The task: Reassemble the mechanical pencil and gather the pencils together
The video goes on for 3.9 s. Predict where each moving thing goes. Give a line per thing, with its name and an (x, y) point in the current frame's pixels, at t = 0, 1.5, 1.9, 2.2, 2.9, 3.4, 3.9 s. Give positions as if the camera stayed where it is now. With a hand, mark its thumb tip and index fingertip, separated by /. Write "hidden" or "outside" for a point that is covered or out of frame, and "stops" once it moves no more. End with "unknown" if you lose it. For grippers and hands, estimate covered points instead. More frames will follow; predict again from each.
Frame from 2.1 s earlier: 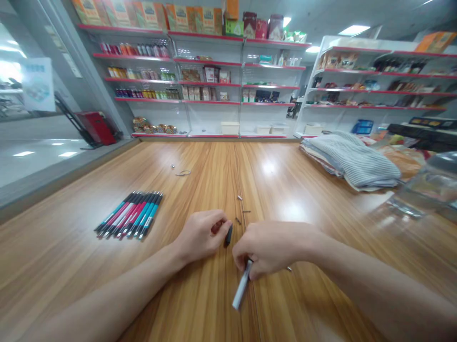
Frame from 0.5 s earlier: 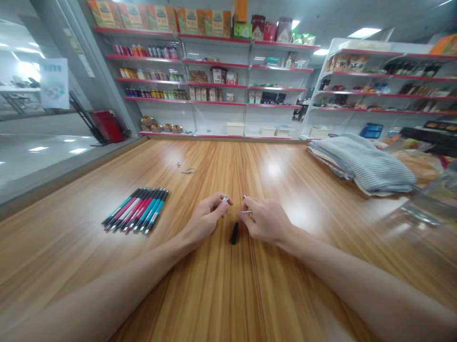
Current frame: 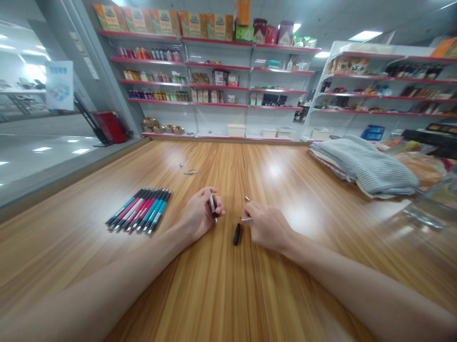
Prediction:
white pencil barrel: (213, 206) (224, 204) (225, 207) (225, 207) (224, 208) (224, 211) (225, 213)
small dark spring: hidden (235, 208) (236, 211) (237, 211) (237, 211) (237, 214) (239, 217)
left hand: (215, 190)/(219, 195) (233, 207)/(233, 212) (234, 210)/(234, 215) (234, 211)/(233, 216) (234, 211)/(232, 218) (234, 216)/(237, 216) (236, 217)/(238, 219)
right hand: (248, 219)/(248, 219) (237, 226)/(240, 208) (249, 212)/(246, 214) (250, 212)/(246, 214) (249, 212)/(246, 214) (249, 213)/(246, 215) (251, 215)/(248, 220)

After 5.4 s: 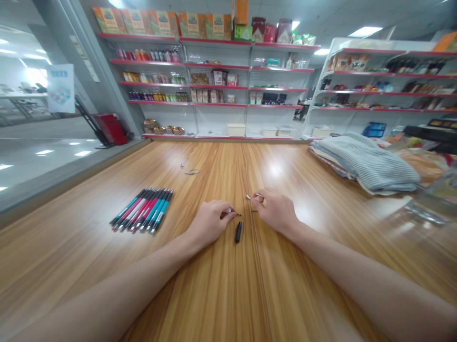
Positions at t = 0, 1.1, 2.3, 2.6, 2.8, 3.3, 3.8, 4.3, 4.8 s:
white pencil barrel: (228, 211) (220, 200) (219, 202) (218, 202) (213, 200) (219, 198) (221, 199) (224, 204) (225, 206)
thin white refill: (255, 196) (246, 217) (241, 205) (233, 187) (224, 189) (228, 187) (231, 191) (235, 196) (237, 200)
left hand: (235, 213)/(236, 215) (231, 200)/(233, 200) (238, 211)/(234, 215) (226, 198)/(227, 202) (220, 197)/(223, 195) (225, 196)/(226, 200) (226, 197)/(227, 202) (230, 200)/(230, 206) (232, 203)/(231, 210)
right hand: (256, 199)/(256, 197) (248, 221)/(242, 219) (247, 207)/(246, 207) (260, 197)/(255, 191) (258, 203)/(252, 198) (255, 209)/(251, 207) (259, 212)/(260, 213) (251, 210)/(252, 213) (252, 208)/(251, 211)

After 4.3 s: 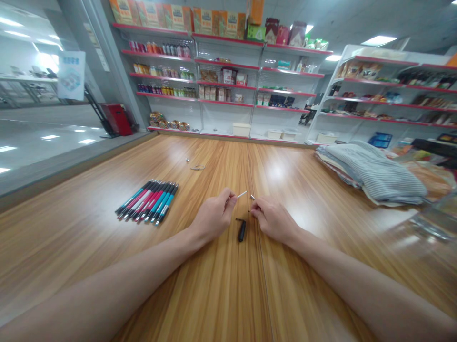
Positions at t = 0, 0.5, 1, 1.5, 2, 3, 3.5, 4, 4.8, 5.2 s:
thin white refill: (241, 195) (243, 198) (244, 203) (245, 205) (244, 206) (238, 202) (240, 202) (242, 203) stops
black pencil grip: (242, 231) (242, 231) (242, 231) (242, 231) (242, 231) (241, 234) (242, 233) (255, 202) (250, 205) (263, 196)
small dark spring: (251, 211) (251, 208) (252, 201) (251, 204) (249, 205) (241, 201) (243, 201) (244, 203) stops
left hand: (236, 199)/(235, 204) (238, 201)/(236, 208) (238, 205)/(237, 210) (239, 208)/(237, 212) (240, 208)/(237, 213) (237, 203)/(235, 210) (237, 204)/(237, 209) (238, 206)/(237, 212) stops
right hand: (255, 210)/(256, 213) (256, 208)/(256, 211) (258, 201)/(253, 202) (257, 204)/(251, 205) (256, 206)/(251, 207) (251, 233)/(244, 230) (250, 234)/(243, 234) (260, 205)/(255, 203) (258, 208)/(247, 204) (265, 199)/(263, 183)

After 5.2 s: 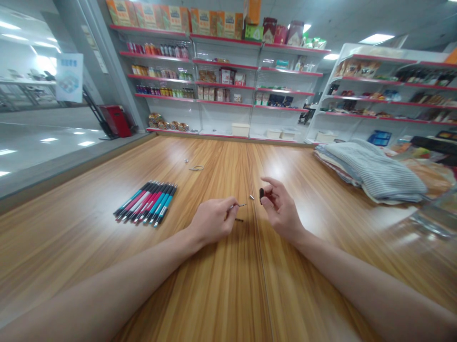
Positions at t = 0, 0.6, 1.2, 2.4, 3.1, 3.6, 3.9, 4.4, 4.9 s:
black pencil grip: (262, 196) (252, 202) (252, 208) (248, 204) (243, 203) stops
silver pencil tip: (251, 198) (251, 198) (251, 198) hidden (256, 204) (249, 207) (251, 205) stops
right hand: (263, 199)/(262, 183) (256, 205)/(255, 201) (252, 212)/(252, 208) (253, 203)/(248, 200) (258, 205)/(258, 204) (251, 208)/(248, 208) (252, 207)/(250, 207) (251, 209)/(248, 206) (255, 206)/(251, 210)

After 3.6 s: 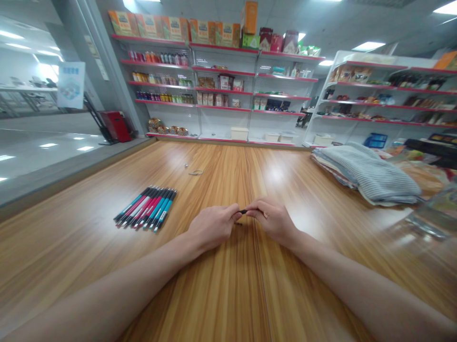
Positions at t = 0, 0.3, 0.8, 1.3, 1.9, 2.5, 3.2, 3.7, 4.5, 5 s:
white pencil barrel: (233, 215) (234, 213) (231, 214) (230, 212) (229, 215) (222, 210) (119, 183) hidden hidden (119, 208)
black pencil grip: (242, 212) (243, 211) (243, 211) (242, 209) (240, 214) (241, 210) (115, 195) hidden hidden (104, 218)
silver pencil tip: (248, 211) (249, 209) (248, 210) (251, 209) (249, 214) (170, 208) (112, 204) hidden hidden (99, 222)
blue pencil with black grip: (166, 211) (166, 211) (166, 211) (166, 211) (166, 211) (166, 211) (166, 211) (166, 211) (169, 213) (227, 210)
left hand: (240, 215)/(235, 218) (239, 213)/(232, 221) (239, 215)/(234, 222) (240, 214)/(240, 212) (241, 217)/(239, 216) (240, 212)/(238, 215) (133, 163)/(132, 167) unknown
right hand: (250, 212)/(247, 212) (251, 211)/(249, 210) (250, 212)/(247, 210) (254, 210)/(250, 214) (253, 213)/(255, 221) (250, 211)/(254, 221) (249, 211)/(254, 220) (249, 212)/(256, 221) (250, 214)/(257, 223) (244, 217)/(240, 203)

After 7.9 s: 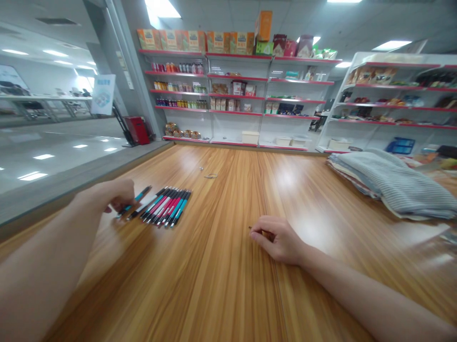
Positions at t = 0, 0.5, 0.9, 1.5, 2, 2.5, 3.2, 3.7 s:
blue pencil with black grip: (164, 198) (140, 206) (142, 205) (149, 203) (149, 203) hidden hidden hidden
blue pencil with black grip: (181, 209) (181, 209) (182, 210) (220, 211) (283, 238) (286, 238) (276, 238) (240, 241)
right hand: (255, 236)/(255, 239) (255, 238)/(255, 240) (260, 226)/(260, 230) (258, 226)/(256, 211) (260, 244)/(245, 233) (255, 262)/(269, 260) (250, 265)/(258, 258) (247, 255)/(236, 257)

